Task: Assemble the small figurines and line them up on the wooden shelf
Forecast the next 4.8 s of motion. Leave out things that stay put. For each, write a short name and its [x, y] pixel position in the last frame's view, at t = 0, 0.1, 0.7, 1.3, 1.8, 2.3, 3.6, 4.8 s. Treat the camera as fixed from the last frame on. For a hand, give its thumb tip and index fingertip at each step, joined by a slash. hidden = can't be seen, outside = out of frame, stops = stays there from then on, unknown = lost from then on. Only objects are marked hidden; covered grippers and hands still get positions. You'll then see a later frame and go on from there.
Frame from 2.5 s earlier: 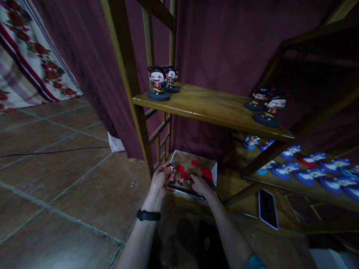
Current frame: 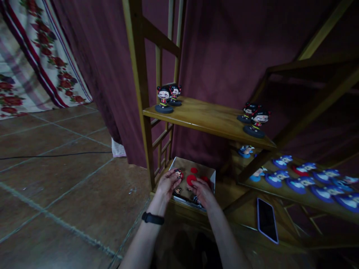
small black-haired figurine: [178, 175] [180, 174] [187, 178] [188, 179] [190, 178] [191, 177] [193, 181] [185, 177]
round red base: [191, 180] [192, 183] [190, 185] [183, 183] [184, 181] [186, 180] [186, 180] [187, 183]
left hand: [179, 175]/[178, 170] [181, 176]/[179, 169] [189, 181]/[187, 173] [189, 182]/[188, 176] [192, 186]/[190, 178] [192, 185]/[188, 176] [188, 182]/[185, 178] [185, 181]/[183, 178]

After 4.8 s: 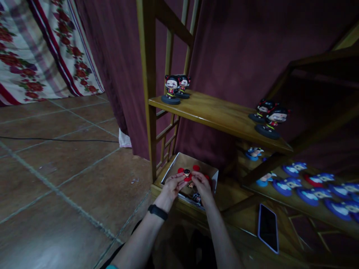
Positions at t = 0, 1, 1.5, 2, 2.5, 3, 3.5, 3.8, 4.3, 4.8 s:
small black-haired figurine: [187, 173] [189, 173] [188, 180] [199, 188] [219, 210] [233, 183] [230, 162] [241, 164] [239, 176] [246, 193]
round red base: [187, 179] [189, 178] [186, 187] [199, 204] [230, 232] [238, 206] [223, 180] [220, 176] [209, 177] [211, 190]
left hand: [186, 177]/[185, 174] [189, 176]/[187, 170] [187, 193]/[186, 179] [192, 215]/[195, 189] [220, 258]/[219, 195] [235, 227]/[221, 174] [241, 211]/[202, 149] [246, 210]/[205, 131] [229, 211]/[199, 141] [220, 222]/[211, 162]
right hand: [193, 177]/[192, 173] [193, 176]/[193, 171] [192, 191]/[192, 181] [211, 224]/[206, 190] unknown

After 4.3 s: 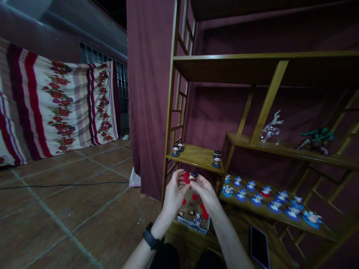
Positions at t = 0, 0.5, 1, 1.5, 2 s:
left hand: [191, 185]/[185, 171] [190, 188]/[187, 175] [187, 184]/[187, 176] [188, 187]/[187, 178] [185, 182]/[184, 174]

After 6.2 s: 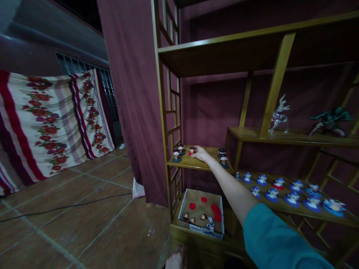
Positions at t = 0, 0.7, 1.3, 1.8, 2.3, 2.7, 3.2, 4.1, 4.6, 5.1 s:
small black-haired figurine: [203, 217] [203, 217] [203, 217] [203, 217] [199, 209] [193, 207] [188, 204] [200, 204] [208, 200] [212, 199]
left hand: [187, 260]/[189, 253] [183, 257]/[188, 253] [185, 226]/[185, 226] [185, 205]/[184, 202] [191, 204]/[190, 202] [192, 204]/[192, 202] [188, 202]/[188, 200] [199, 205]/[197, 204] [203, 207]/[203, 204] [203, 212]/[204, 205]
right hand: [191, 157]/[190, 149] [192, 156]/[192, 148] [216, 228]/[211, 223] [206, 213]/[203, 210] [199, 212]/[199, 209] [200, 205]/[198, 201] [210, 209]/[208, 204] [199, 207]/[199, 204] [208, 199]/[209, 198] [210, 200]/[211, 197]

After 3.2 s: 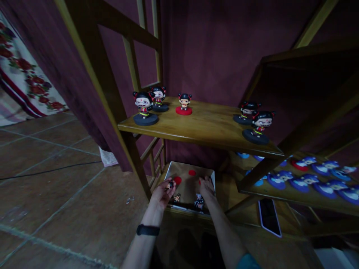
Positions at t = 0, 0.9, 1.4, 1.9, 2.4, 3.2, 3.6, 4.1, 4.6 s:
small black-haired figurine: [170, 185] [187, 183] [198, 179] [203, 177] [201, 177] [191, 180] stops
round red base: hidden hidden [191, 188] [192, 185] [193, 182] [183, 183] stops
left hand: [170, 183]/[170, 179] [185, 185]/[183, 184] [190, 186]/[190, 182] [190, 191]/[192, 182] [195, 187]/[190, 179] [187, 188]/[184, 184] stops
right hand: [198, 185]/[196, 179] [185, 188]/[186, 183] [198, 178]/[199, 175] [202, 180]/[202, 175] [199, 180]/[198, 174] [189, 184]/[189, 176] stops

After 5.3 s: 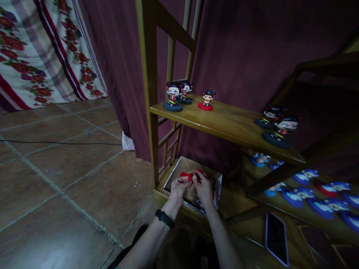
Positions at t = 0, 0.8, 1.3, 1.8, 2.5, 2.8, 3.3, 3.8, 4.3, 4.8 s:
small black-haired figurine: [196, 176] [190, 177] [191, 179] [192, 178] [192, 177] [193, 184] [189, 209] outside outside hidden
round red base: [191, 177] [191, 181] [192, 172] [194, 172] [191, 183] [192, 191] [195, 221] outside outside hidden
left hand: [193, 181]/[190, 179] [190, 180]/[188, 178] [190, 176]/[189, 172] [192, 176]/[192, 171] [190, 180]/[189, 178] [190, 189]/[190, 184] [192, 221]/[189, 208] outside/[194, 252] unknown
right hand: [194, 178]/[194, 171] [192, 179]/[192, 174] [195, 178]/[194, 171] [196, 178]/[196, 171] [194, 182]/[195, 177] [195, 191]/[194, 186] [197, 226]/[196, 208] outside outside unknown

